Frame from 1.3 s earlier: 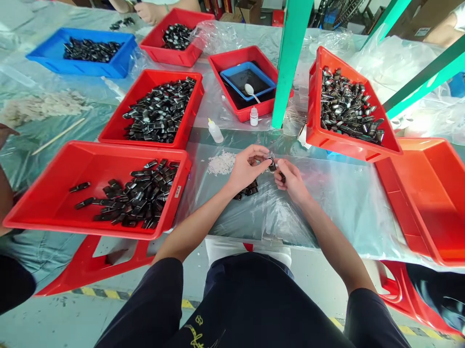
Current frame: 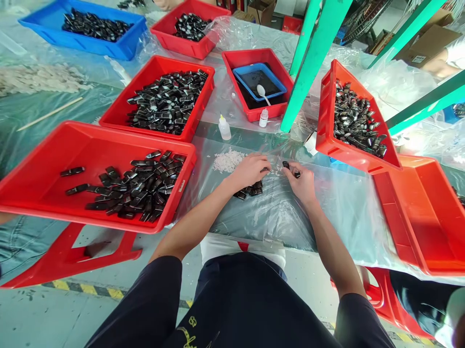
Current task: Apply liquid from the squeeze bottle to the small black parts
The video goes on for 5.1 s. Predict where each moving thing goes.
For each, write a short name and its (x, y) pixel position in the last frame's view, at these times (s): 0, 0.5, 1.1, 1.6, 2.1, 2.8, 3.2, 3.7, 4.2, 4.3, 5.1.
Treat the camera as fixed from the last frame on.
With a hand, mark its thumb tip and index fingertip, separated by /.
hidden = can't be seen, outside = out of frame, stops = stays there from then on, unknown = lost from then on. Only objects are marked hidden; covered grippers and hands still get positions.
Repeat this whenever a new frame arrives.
bunch of small black parts: (292, 170) (288, 171) (285, 174) (284, 175) (283, 177) (293, 181) (294, 180) (284, 174) (290, 169) (289, 169) (284, 173)
left hand: (267, 170)/(269, 174) (265, 167)/(266, 171) (276, 167)/(274, 169) (274, 169)/(272, 172) (274, 170)/(276, 172) (264, 154)/(265, 156) (257, 176)/(255, 176) (275, 169)/(280, 163) (270, 173)/(271, 176) (270, 171)/(271, 174) (276, 163)/(273, 165)
right hand: (283, 167)/(284, 169) (281, 169)/(281, 170) (277, 172)/(277, 173) (276, 173)/(274, 173) (277, 175)/(275, 176) (286, 163)/(286, 172) (287, 163)/(288, 168) (275, 172)/(276, 173) (283, 167)/(282, 169) (282, 168)/(282, 169) (278, 171)/(277, 172)

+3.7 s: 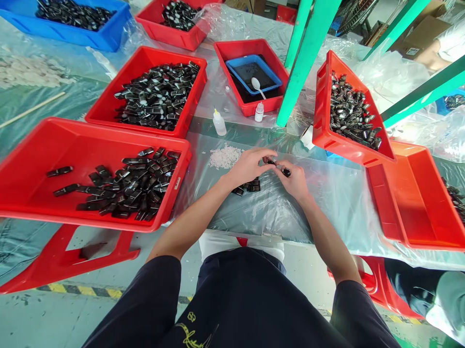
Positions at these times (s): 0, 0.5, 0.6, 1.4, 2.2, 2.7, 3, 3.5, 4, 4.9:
bunch of small black parts: (280, 168) (286, 163) (286, 164) (281, 168) (280, 167) (285, 177) (289, 175) (288, 173) (284, 165) (279, 169)
left hand: (272, 164)/(276, 157) (267, 168)/(268, 171) (267, 166)/(268, 169) (273, 158)/(270, 160) (272, 159)/(274, 158) (281, 166)/(283, 161) (258, 164)/(257, 165) (246, 171)/(250, 169) (261, 155)/(266, 156) (272, 156)/(270, 157)
right hand: (272, 167)/(273, 168) (280, 162)/(279, 164) (279, 163)/(279, 164) (274, 166)/(274, 167) (272, 166)/(273, 169) (280, 155)/(275, 166) (281, 160)/(280, 161) (277, 161)/(277, 166) (276, 165)/(276, 166) (273, 168)/(273, 170)

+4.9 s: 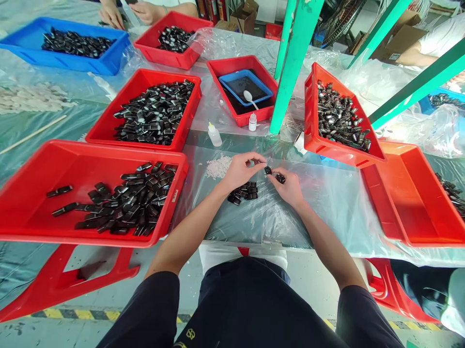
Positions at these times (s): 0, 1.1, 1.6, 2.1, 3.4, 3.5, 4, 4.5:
bunch of small black parts: (275, 175) (277, 177) (276, 180) (283, 180) (279, 169) (278, 171) (274, 176) (279, 174)
left hand: (266, 163)/(265, 164) (271, 169)/(270, 170) (267, 159)/(268, 159) (258, 174)/(252, 175) (266, 178)/(266, 180) (265, 177)/(264, 180) (267, 169)/(265, 168) (271, 171)/(272, 170)
right hand: (268, 175)/(269, 177) (270, 177)/(269, 180) (271, 167)/(269, 176) (276, 161)/(279, 176) (274, 170)/(273, 170) (271, 171)/(270, 172) (265, 178)/(265, 179) (270, 176)/(271, 180)

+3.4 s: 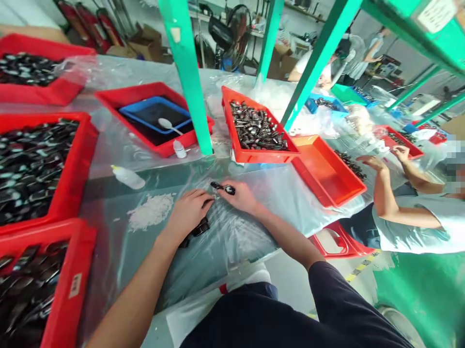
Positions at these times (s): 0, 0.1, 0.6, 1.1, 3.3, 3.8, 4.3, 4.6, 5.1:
bunch of small black parts: (224, 188) (223, 190) (219, 197) (223, 193) hidden hidden hidden hidden hidden
bunch of small black parts: hidden hidden hidden hidden hidden (203, 226) (207, 227) (211, 221) (215, 180)
left hand: (214, 201)/(216, 203) (211, 201)/(212, 204) (207, 194)/(206, 193) (212, 194)/(215, 192) unknown
right hand: (218, 191)/(218, 191) (216, 193)/(216, 194) (211, 203)/(213, 204) (215, 199)/(219, 202) (119, 252)/(143, 243) (210, 228)/(203, 224) (204, 235)/(205, 227) (211, 224)/(210, 220) (213, 184)/(216, 179)

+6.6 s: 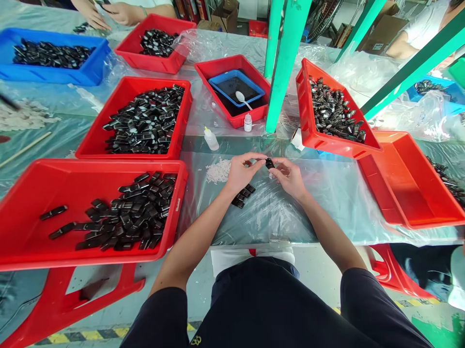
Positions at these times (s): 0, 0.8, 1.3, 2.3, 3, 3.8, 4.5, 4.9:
bunch of small black parts: (270, 164) (272, 166) (286, 158) (275, 172) (270, 170) hidden hidden hidden
bunch of small black parts: hidden hidden hidden (247, 191) (247, 191) (250, 192) (290, 156) (286, 158)
left hand: (265, 160)/(266, 159) (265, 161)/(266, 154) (271, 178)/(272, 180) (266, 167)/(266, 170) (264, 163)/(265, 162) (253, 150)/(255, 155) (265, 172)/(267, 174) (265, 175)/(267, 177)
right hand: (268, 169)/(268, 164) (273, 157)/(272, 167) (282, 153)/(285, 163) (267, 172)/(268, 174) (267, 166)/(266, 168) (245, 194)/(251, 188) (282, 153)/(283, 152) (279, 155)/(279, 154)

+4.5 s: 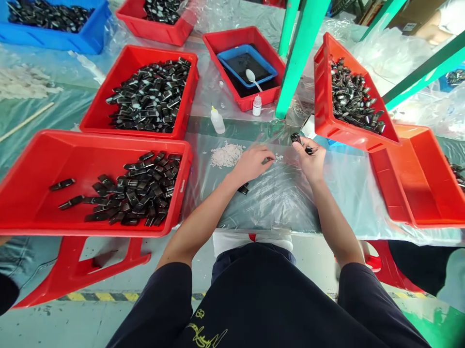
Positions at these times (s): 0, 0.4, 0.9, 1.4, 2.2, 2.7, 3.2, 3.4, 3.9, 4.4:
bunch of small black parts: (300, 143) (296, 145) (285, 153) (282, 156) (285, 152) (288, 159) (288, 150) (283, 154) stops
left hand: (272, 160)/(273, 162) (271, 163)/(272, 165) (269, 147)/(269, 148) (272, 150)/(272, 151) (273, 148)/(273, 148) (264, 147)/(266, 147) (266, 157)/(268, 159) (266, 146)/(267, 147) (270, 149)/(271, 150) (274, 149)/(276, 148)
right hand: (292, 140)/(292, 140) (288, 142)/(288, 141) (278, 153)/(276, 148) (274, 158)/(272, 152) (284, 143)/(283, 157) (284, 141)/(282, 156) (282, 146)/(281, 158) (276, 152)/(280, 163) (274, 155)/(275, 162) (276, 152)/(279, 163)

